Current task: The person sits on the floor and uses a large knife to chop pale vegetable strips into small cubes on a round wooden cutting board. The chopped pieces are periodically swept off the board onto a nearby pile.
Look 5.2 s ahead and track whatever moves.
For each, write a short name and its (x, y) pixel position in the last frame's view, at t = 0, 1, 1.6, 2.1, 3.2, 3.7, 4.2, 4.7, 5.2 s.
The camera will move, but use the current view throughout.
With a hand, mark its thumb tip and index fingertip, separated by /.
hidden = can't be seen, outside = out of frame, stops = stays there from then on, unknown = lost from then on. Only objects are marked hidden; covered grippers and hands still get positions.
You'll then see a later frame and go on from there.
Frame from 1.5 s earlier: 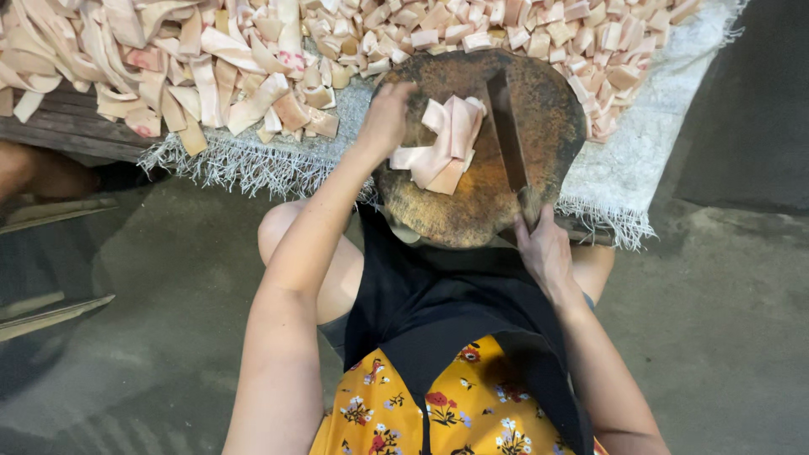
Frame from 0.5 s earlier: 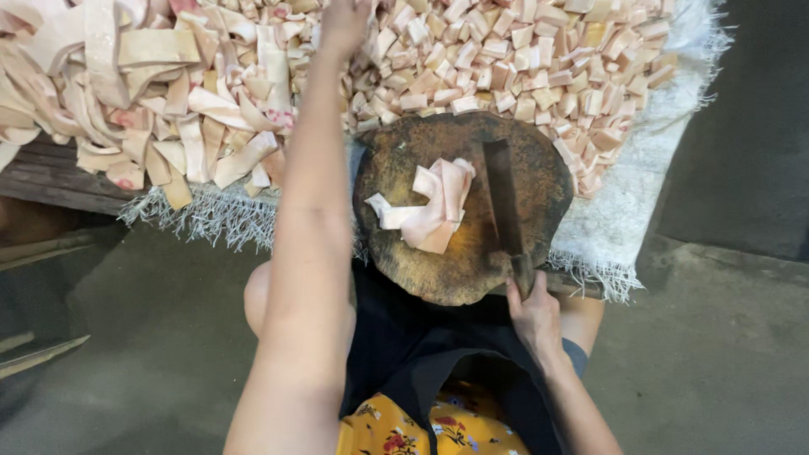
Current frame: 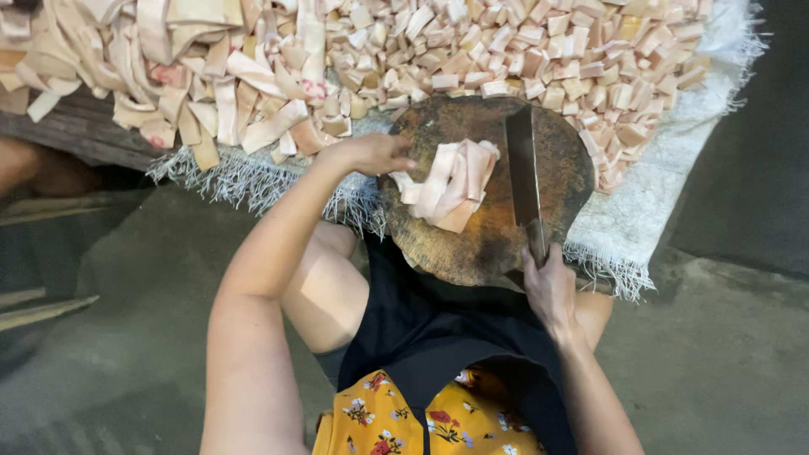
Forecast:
large cleaver: (523, 171) (533, 163) (530, 160) (534, 163) (532, 157) (542, 155) (563, 184) (561, 162) (556, 154)
large handful of pale strips: hidden hidden hidden hidden hidden hidden (185, 50) (290, 62) (356, 64)
left hand: (409, 159)/(408, 138) (348, 57)/(319, 16) (294, 105)/(294, 66) (376, 101)/(343, 63) (333, 111)/(290, 80) (365, 108)/(344, 81) (195, 19)/outside (293, 29)/(264, 8) (396, 103)/(382, 69)
right hand: (524, 252)/(542, 255) (530, 243)/(552, 243) (526, 241)/(548, 237) (529, 242)/(550, 240) (527, 241)/(551, 238) (536, 235)/(556, 234) (555, 261)/(582, 254) (551, 239)/(576, 237) (548, 232)/(572, 234)

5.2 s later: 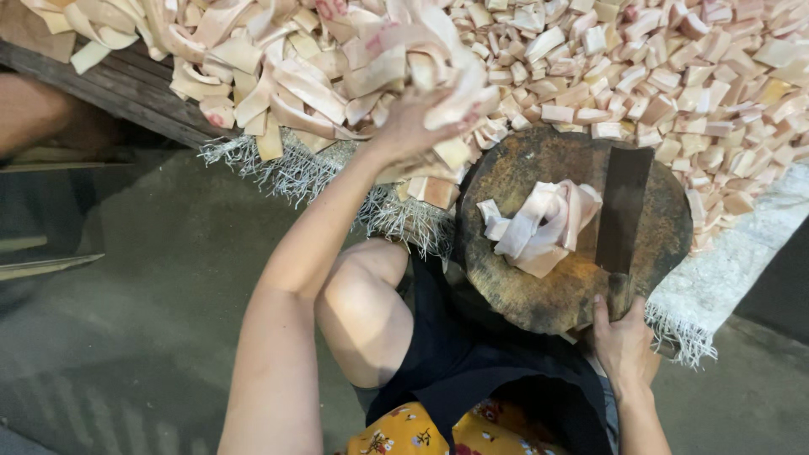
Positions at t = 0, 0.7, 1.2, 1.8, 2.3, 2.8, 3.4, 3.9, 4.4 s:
large cleaver: (622, 215) (637, 232) (620, 212) (617, 208) (632, 210) (615, 202) (606, 199) (602, 194) (595, 193)
large handful of pale strips: (417, 70) (399, 68) hidden hidden hidden hidden hidden hidden hidden
handful of long pale strips: hidden (244, 2) (432, 26) (451, 42) (451, 42) (451, 42) hidden hidden hidden
handful of whitish strips: hidden hidden (288, 52) (288, 52) (302, 49) (341, 47) (346, 76) hidden hidden
left hand: (464, 131)/(453, 87) outside (425, 27)/outside (420, 112)/(407, 70) (306, 34)/(274, 23) (355, 54)/(332, 45) (491, 57)/(475, 14) (435, 207)/(386, 170) (417, 210)/(385, 169)
right hand: (597, 299)/(622, 303) (606, 313)/(634, 315) (596, 295)/(623, 300) (593, 292)/(620, 294) (602, 293)/(629, 297) (589, 286)/(617, 293) (581, 282)/(613, 275) (579, 277)/(605, 278) (575, 274)/(599, 273)

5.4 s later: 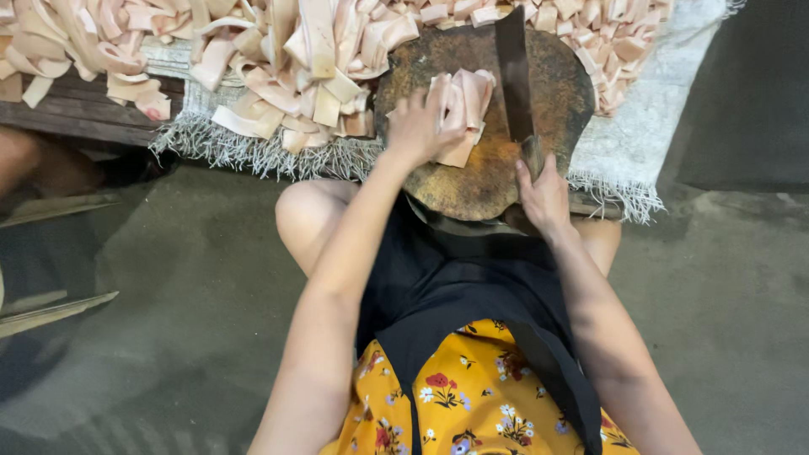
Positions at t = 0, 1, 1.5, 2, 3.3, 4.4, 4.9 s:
large cleaver: (514, 81) (541, 103) (541, 104) (561, 100) (555, 108) (543, 105) (548, 105)
long pale pink strip: hidden (465, 91) (503, 103) (506, 154) (453, 149) stops
short pale strip: hidden (399, 117) (399, 117) (425, 118) (487, 139) (479, 140) (474, 139)
left hand: (452, 130)/(435, 72) (453, 137)/(445, 92) (466, 134)/(468, 106) (406, 126)/(387, 114) (483, 131)/(488, 124) (477, 156)/(481, 142) (471, 145)/(470, 137)
right hand: (519, 160)/(539, 161) (542, 182)/(560, 178) (540, 182)/(560, 179) (552, 180)/(561, 180) (546, 180)/(562, 175) (538, 180)/(558, 180) (538, 181)/(561, 177)

